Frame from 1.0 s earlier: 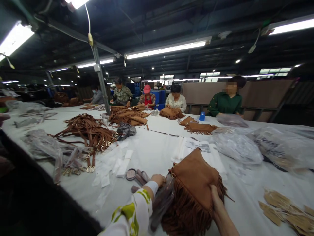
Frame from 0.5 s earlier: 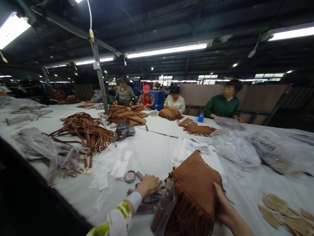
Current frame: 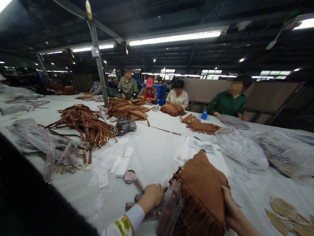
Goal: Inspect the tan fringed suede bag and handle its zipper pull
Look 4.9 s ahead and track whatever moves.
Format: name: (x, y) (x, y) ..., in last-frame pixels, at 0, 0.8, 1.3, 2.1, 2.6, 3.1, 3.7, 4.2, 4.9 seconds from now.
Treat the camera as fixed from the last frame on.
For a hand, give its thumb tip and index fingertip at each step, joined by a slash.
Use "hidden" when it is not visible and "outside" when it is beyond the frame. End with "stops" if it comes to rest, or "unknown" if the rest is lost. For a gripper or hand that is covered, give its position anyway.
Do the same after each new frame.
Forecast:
tan fringed suede bag: (202, 190) (201, 188) (188, 175) (184, 176) (183, 177) (183, 176) stops
plastic-wrapped brown straps: (169, 210) (173, 211) (175, 217) (179, 228) stops
left hand: (163, 187)/(160, 190) (178, 187)/(177, 179) (180, 195)/(173, 183) (159, 187)/(158, 176) (157, 180)/(153, 175) (159, 183)/(157, 182) (161, 188)/(157, 181) (157, 180)/(156, 179) (137, 179)/(137, 174)
right hand: (217, 185)/(208, 186) (216, 181)/(204, 181) (200, 167)/(196, 167) (200, 195)/(199, 178) (209, 196)/(201, 180) (209, 199)/(200, 182) (203, 196)/(193, 180) (204, 195)/(196, 181) (203, 195)/(196, 180)

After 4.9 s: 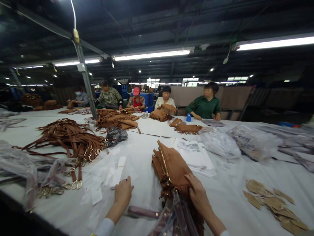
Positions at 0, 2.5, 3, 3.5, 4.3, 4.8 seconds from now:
tan fringed suede bag: (173, 172) (174, 181) stops
plastic-wrapped brown straps: (174, 218) outside outside outside outside outside
left hand: (132, 185)/(132, 181) (169, 226)/outside unknown
right hand: (192, 186)/(185, 175) (183, 215)/(183, 230) unknown

